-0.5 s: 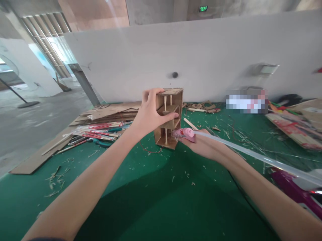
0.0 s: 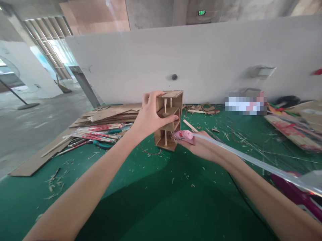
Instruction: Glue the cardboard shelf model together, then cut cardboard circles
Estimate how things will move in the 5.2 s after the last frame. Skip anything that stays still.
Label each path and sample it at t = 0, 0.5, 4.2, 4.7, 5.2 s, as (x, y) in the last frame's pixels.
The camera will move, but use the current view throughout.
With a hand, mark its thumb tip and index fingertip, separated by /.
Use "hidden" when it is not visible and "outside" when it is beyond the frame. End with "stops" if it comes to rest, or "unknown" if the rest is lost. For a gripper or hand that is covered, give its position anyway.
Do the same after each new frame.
left hand: (175, 118)/(165, 95) (173, 118)/(164, 94) (178, 117)/(168, 97) (173, 117)/(173, 99) (174, 118)/(175, 100)
right hand: (180, 140)/(178, 142) (180, 140)/(177, 140) (185, 138)/(185, 140) (185, 140)/(187, 142) (185, 142)/(189, 145)

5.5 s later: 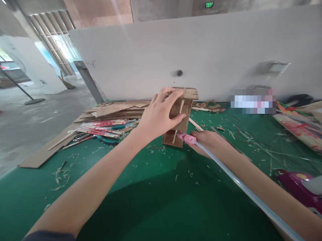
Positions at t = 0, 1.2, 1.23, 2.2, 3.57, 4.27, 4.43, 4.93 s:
right hand: (188, 139)/(195, 143) (189, 138)/(192, 142) (189, 138)/(191, 141) (189, 138)/(186, 138) unknown

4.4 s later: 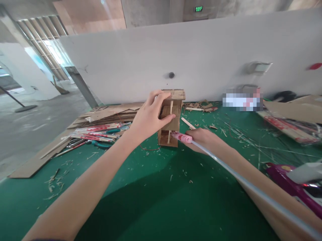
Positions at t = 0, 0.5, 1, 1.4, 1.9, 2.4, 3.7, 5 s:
left hand: (171, 116)/(172, 97) (169, 115)/(169, 96) (167, 116)/(167, 95) stops

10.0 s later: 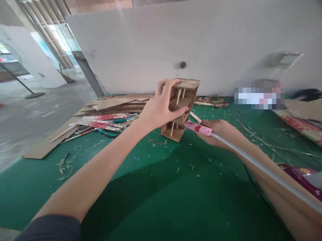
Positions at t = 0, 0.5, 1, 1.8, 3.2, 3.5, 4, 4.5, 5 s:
pink hot glue gun: (200, 129) (194, 132) (194, 132) (197, 131) (193, 133) (186, 133) (184, 135) (189, 140) (190, 137)
right hand: (199, 132)/(203, 133) (196, 133)/(202, 135) (194, 133)/(200, 135) (198, 133)/(203, 134) (195, 134)/(200, 135) (190, 135)/(196, 134) (190, 137)/(194, 137) (196, 141)/(199, 138) (196, 139)/(199, 137)

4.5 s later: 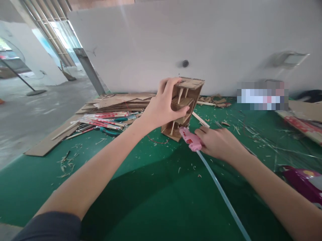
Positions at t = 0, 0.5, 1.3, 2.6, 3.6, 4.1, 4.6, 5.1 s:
pink hot glue gun: (191, 139) (191, 137) (191, 139) (191, 139) (193, 142) (193, 146) (190, 139) (196, 141)
right hand: (198, 140)/(201, 138) (197, 139)/(201, 137) (196, 141)/(201, 139) (202, 137)/(200, 138) (205, 139)/(203, 140) (200, 143)/(202, 143) (201, 138)/(200, 138) (202, 141)/(205, 141)

